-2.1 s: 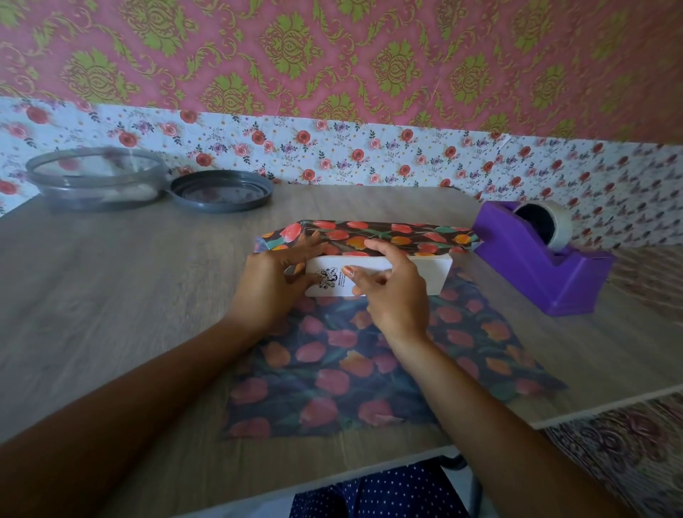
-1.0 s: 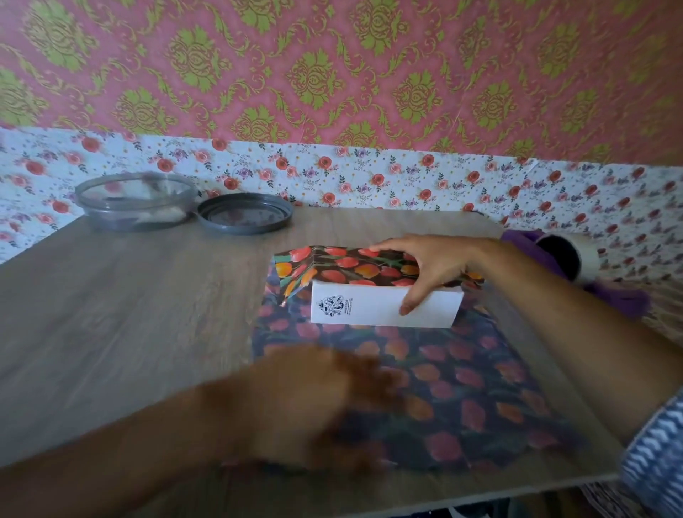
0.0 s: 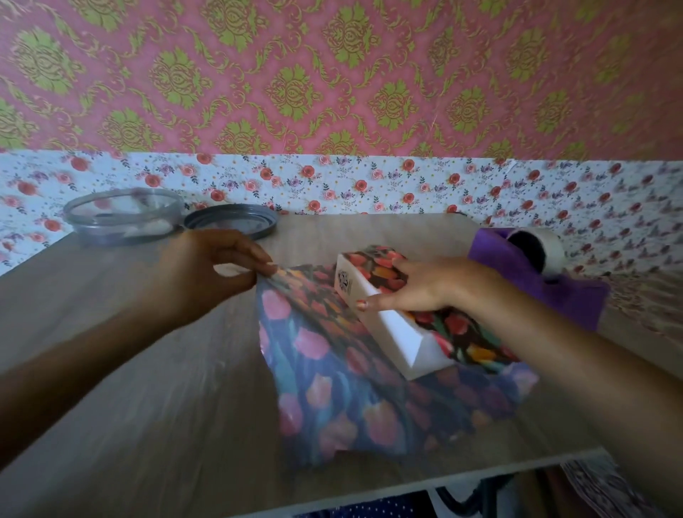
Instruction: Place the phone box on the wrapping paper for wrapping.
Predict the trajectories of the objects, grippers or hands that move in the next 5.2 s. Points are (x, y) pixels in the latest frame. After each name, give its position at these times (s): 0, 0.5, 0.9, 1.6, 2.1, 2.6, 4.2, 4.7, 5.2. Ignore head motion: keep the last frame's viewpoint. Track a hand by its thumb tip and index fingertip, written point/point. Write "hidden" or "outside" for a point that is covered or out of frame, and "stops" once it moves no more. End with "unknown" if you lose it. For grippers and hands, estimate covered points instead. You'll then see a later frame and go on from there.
white phone box: (391, 323) (360, 319) (317, 290) hidden hidden hidden hidden hidden hidden
tulip-print wrapping paper: (374, 358) (339, 353) (307, 322) (316, 314) (310, 313) (338, 308) (330, 297) (328, 292) (328, 292)
left hand: (269, 273)/(270, 267) (294, 276)/(294, 274) (301, 226)/(305, 226) (358, 271)/(373, 266) (219, 304)/(235, 297) (343, 332)/(336, 260) unknown
right hand: (355, 304)/(389, 262) (406, 291)/(407, 279) (395, 353)/(339, 294) (403, 251)/(375, 236) (391, 298)/(386, 286) (395, 306)/(396, 291) (418, 306)/(413, 294) (417, 308)/(415, 295) (421, 310)/(426, 307)

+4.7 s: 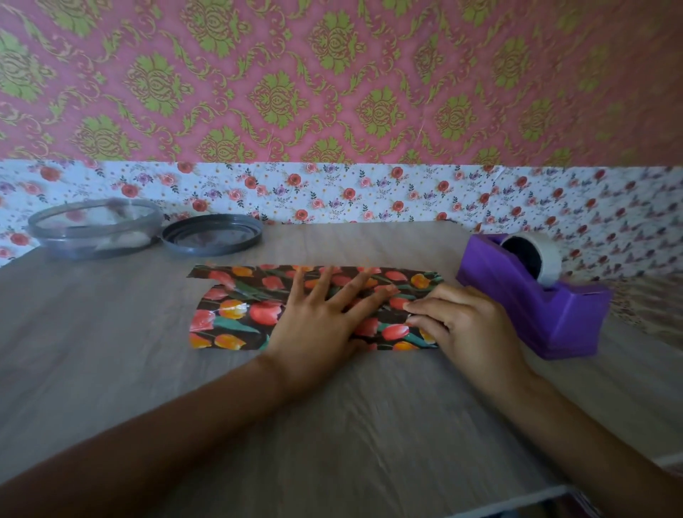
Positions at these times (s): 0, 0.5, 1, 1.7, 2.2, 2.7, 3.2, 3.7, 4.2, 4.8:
tulip-print wrapping paper: (315, 305) (314, 305) (315, 307) (303, 310) (290, 309) (294, 310) (298, 311) (299, 311) (315, 305) (309, 308)
piece of clear tape: hidden hidden hidden (593, 309) (406, 275) (395, 291) (402, 302) (392, 298) hidden hidden
left hand: (367, 346)/(382, 283) (363, 340)/(382, 297) (366, 338)/(380, 300) (369, 330)/(378, 294) (355, 327)/(352, 273) (362, 325)/(358, 300) (355, 340)/(356, 308) (359, 325)/(356, 301) (319, 331)/(316, 274) (275, 327)/(282, 307)
right hand: (411, 320)/(407, 307) (415, 323)/(420, 320) (563, 277)/(575, 268) (580, 321)/(581, 319) (401, 275)/(403, 277) (388, 285)/(404, 280) (388, 308)/(420, 293) (406, 327)/(399, 259) (380, 316)/(385, 265) (386, 320)/(387, 267)

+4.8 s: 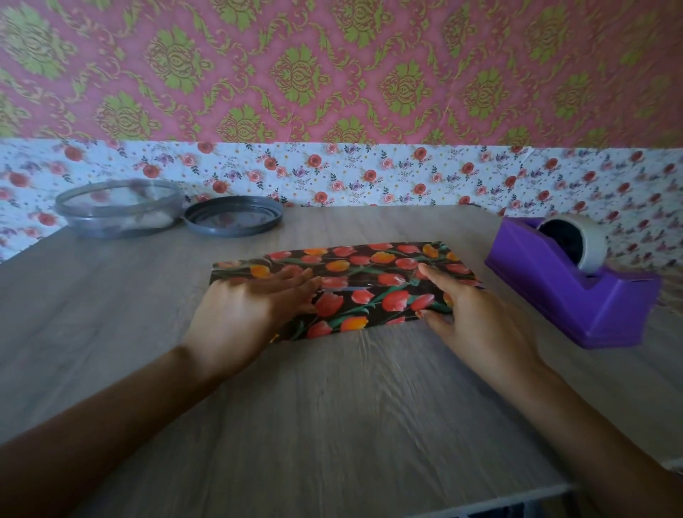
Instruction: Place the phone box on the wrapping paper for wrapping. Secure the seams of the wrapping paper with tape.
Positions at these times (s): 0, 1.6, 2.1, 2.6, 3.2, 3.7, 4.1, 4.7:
piece of clear tape: hidden (645, 287) (601, 285) (362, 277) (358, 281) (369, 287) (367, 284) hidden
right hand: (417, 303)/(419, 248) (628, 302)/(624, 294) (584, 290)/(590, 297) (359, 277)/(357, 272) (351, 284)/(369, 269) (366, 321)/(377, 258) (375, 322)/(357, 252) (442, 294)/(440, 298)

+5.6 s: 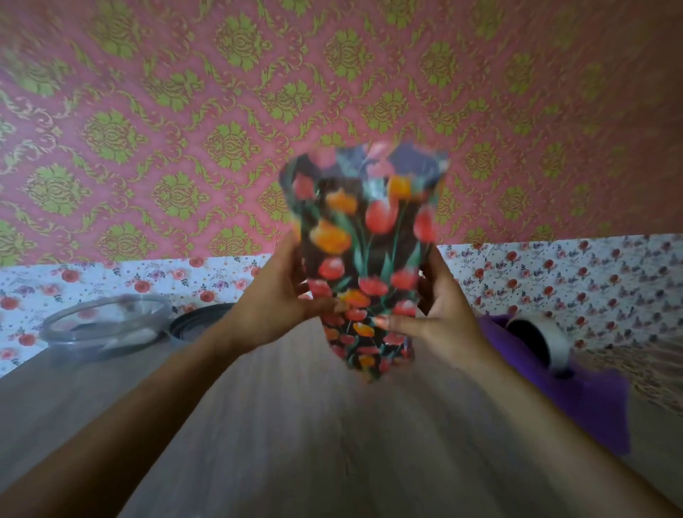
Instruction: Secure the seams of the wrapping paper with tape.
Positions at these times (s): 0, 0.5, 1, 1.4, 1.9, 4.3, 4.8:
tulip-print wrapping paper: (365, 262) (374, 338) (387, 314) (390, 340) (366, 339) hidden hidden
left hand: (341, 305)/(330, 241) (393, 381)/(352, 239) (390, 390)/(365, 389) (448, 341)/(402, 299) (344, 326)/(331, 269) unknown
right hand: (371, 324)/(399, 239) (364, 378)/(382, 335) (380, 388)/(387, 344) (367, 389)/(384, 326) (378, 380)/(404, 310) (561, 354)/(575, 350) (608, 395)/(626, 392)

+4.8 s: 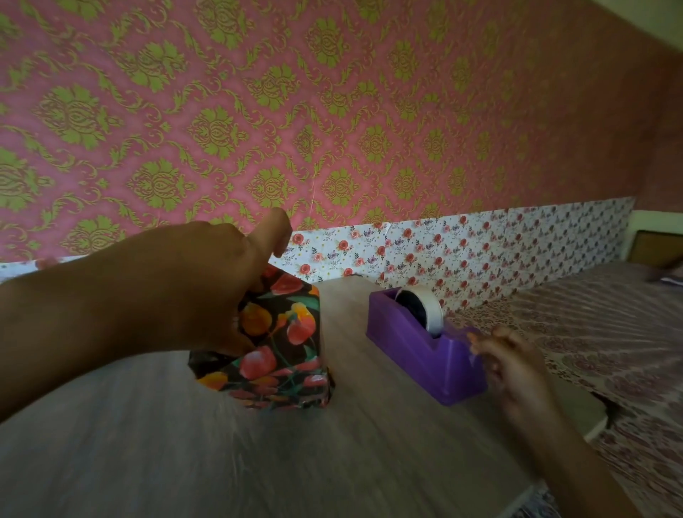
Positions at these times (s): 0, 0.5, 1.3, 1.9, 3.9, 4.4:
tulip-print wrapping paper: hidden (267, 345) (259, 362) (269, 350) (276, 334) (288, 349)
piece of clear tape: (465, 333) (475, 344) (259, 299) hidden hidden hidden
right hand: (468, 346)/(479, 341) (469, 349)/(470, 352) (231, 304)/(228, 311) (234, 295)/(296, 203) (305, 303)/(287, 313) (304, 311)/(285, 318)

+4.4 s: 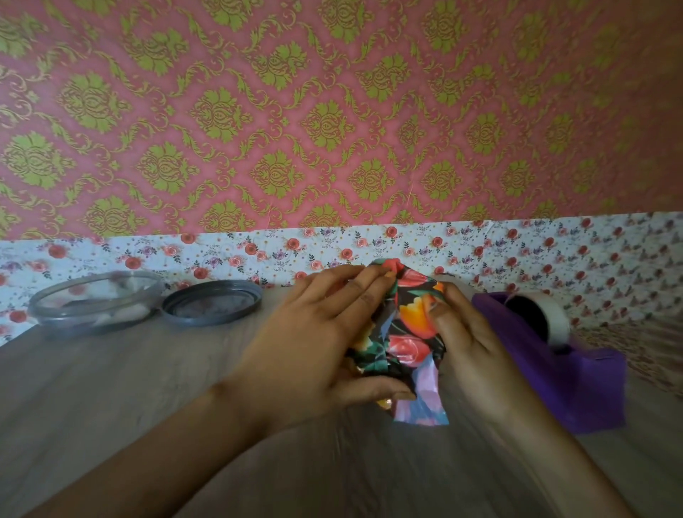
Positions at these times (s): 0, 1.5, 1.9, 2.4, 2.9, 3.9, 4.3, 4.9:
tulip-print wrapping paper: (406, 336) (401, 329) (398, 332) (419, 339) (400, 331) (390, 322) (386, 321) (379, 325)
piece of clear tape: hidden (615, 368) (608, 366) (397, 284) hidden hidden hidden hidden
left hand: (413, 385)/(393, 271) (424, 384)/(400, 244) (427, 383)/(399, 245) (444, 397)/(414, 251) (432, 387)/(395, 271) (383, 262)/(374, 297) (384, 252)/(373, 295) (395, 258)/(398, 267)
right hand: (421, 301)/(404, 306) (608, 388)/(611, 375) (599, 369)/(592, 367) (387, 292)/(388, 274) (469, 349)/(468, 263) (404, 341)/(405, 264) (409, 305)/(435, 269) (384, 287)/(384, 266)

